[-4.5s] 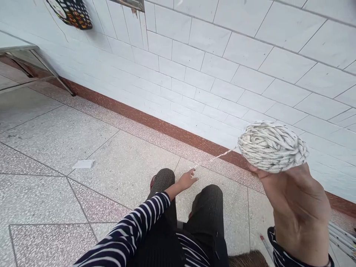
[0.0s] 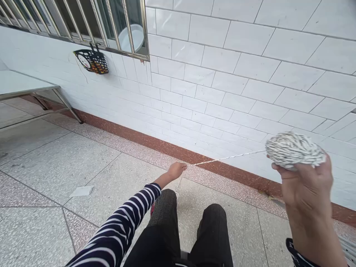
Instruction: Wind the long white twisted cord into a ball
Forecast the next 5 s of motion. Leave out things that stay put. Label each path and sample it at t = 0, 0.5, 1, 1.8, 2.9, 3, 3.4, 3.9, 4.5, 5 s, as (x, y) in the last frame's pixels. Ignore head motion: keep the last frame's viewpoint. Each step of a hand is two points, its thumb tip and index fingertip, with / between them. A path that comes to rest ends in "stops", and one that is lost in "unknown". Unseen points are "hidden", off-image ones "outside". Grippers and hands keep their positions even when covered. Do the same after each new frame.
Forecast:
ball of white twisted cord: (294, 151) (347, 153) (308, 152) (232, 158) (231, 172) (225, 181) (248, 171) (321, 173) (256, 167) (225, 179)
left hand: (187, 167)/(186, 172) (187, 165)/(189, 166) (179, 169)/(180, 171) (210, 200)/(205, 208) (212, 199)/(208, 206) (212, 202)/(206, 209) (202, 202)/(200, 208) (197, 184)/(199, 189) (197, 186)/(201, 181) (212, 201)/(211, 208)

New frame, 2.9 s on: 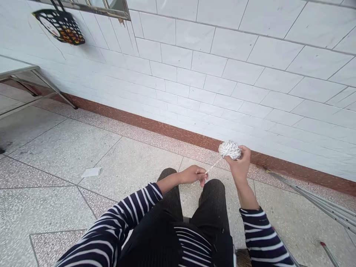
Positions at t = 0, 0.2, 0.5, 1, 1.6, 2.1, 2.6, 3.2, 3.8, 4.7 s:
ball of white twisted cord: (229, 151) (222, 160) (247, 149) (330, 148) (256, 145) (223, 158) (210, 179) (219, 182) (242, 159) (234, 171)
left hand: (209, 176)/(205, 183) (209, 179)/(203, 186) (200, 180)/(198, 184) (196, 164)/(197, 168) (195, 165)/(199, 160) (210, 178)/(209, 184) (200, 184)/(200, 186) (205, 173)/(206, 178) (200, 188)/(194, 195) (208, 173)/(205, 180)
right hand: (226, 156)/(237, 148) (222, 162)/(231, 155) (242, 155)/(262, 148) (281, 152)/outside (247, 156)/(273, 143) (220, 161)/(228, 147) (208, 184)/(212, 172) (224, 192)/(223, 167) (234, 162)/(250, 151) (240, 178)/(239, 163)

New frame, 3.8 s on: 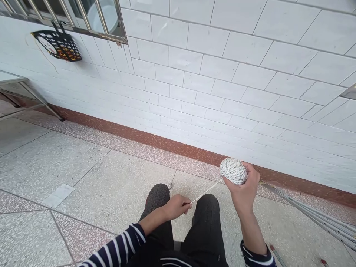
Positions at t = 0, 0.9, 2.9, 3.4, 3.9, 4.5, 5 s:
ball of white twisted cord: (234, 171) (226, 184) (324, 192) (301, 177) (233, 152) (196, 194) (195, 211)
left hand: (193, 205)/(186, 213) (201, 187)/(198, 195) (152, 164)/(153, 167) (173, 144)/(173, 144) (207, 190)/(205, 200) (196, 177)/(191, 185) (189, 206)/(193, 208)
right hand: (225, 174)/(240, 163) (231, 191)/(230, 175) unknown

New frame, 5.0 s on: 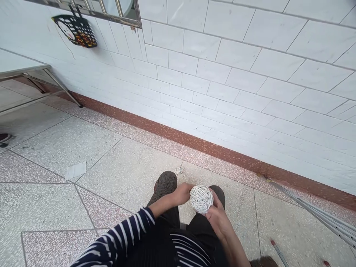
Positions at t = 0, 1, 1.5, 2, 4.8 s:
ball of white twisted cord: (201, 199) (204, 211) (227, 198) (259, 198) (318, 208)
left hand: (195, 194)/(199, 196) (196, 214)/(194, 222) (193, 197)/(192, 205) (184, 184)/(188, 188) (221, 42)/(237, 51)
right hand: (206, 206)/(206, 189) (206, 222)/(207, 197) unknown

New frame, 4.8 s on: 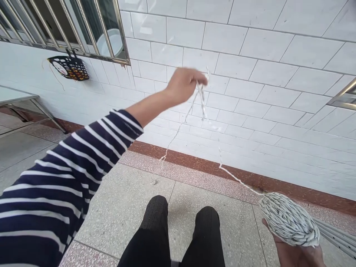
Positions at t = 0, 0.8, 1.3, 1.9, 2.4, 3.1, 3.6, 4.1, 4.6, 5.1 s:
ball of white twisted cord: (289, 220) (213, 184) (211, 183) (196, 218) (194, 223) (210, 196) (235, 193) (211, 194) (197, 227) (208, 233)
left hand: (190, 80)/(205, 84) (211, 199)/(209, 206) (197, 210)/(192, 221) (187, 194)/(187, 200) (183, 181)/(187, 184) (195, 207)/(194, 214) (184, 205)/(181, 210) (183, 206)/(180, 211) (192, 208)/(193, 206) (184, 198)/(181, 203)
right hand: (302, 229)/(295, 209) (213, 188)/(216, 172) (206, 189)/(213, 174) (202, 224)/(193, 205) (199, 229)/(194, 210) (210, 200)/(212, 184) (232, 199)/(233, 183) (207, 200)/(214, 187) (201, 238)/(197, 206) (210, 244)/(204, 214)

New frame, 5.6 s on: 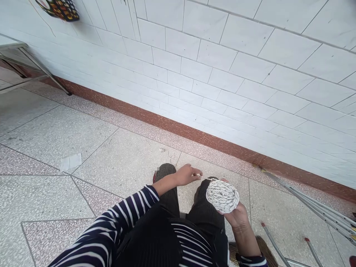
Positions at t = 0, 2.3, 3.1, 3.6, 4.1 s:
ball of white twisted cord: (222, 197) (218, 159) (321, 195) (326, 200) (251, 174)
left hand: (200, 179)/(201, 177) (209, 165)/(211, 178) (173, 145)/(169, 149) (148, 119)/(149, 123) unknown
right hand: (227, 202)/(218, 179) (220, 166)/(225, 146) unknown

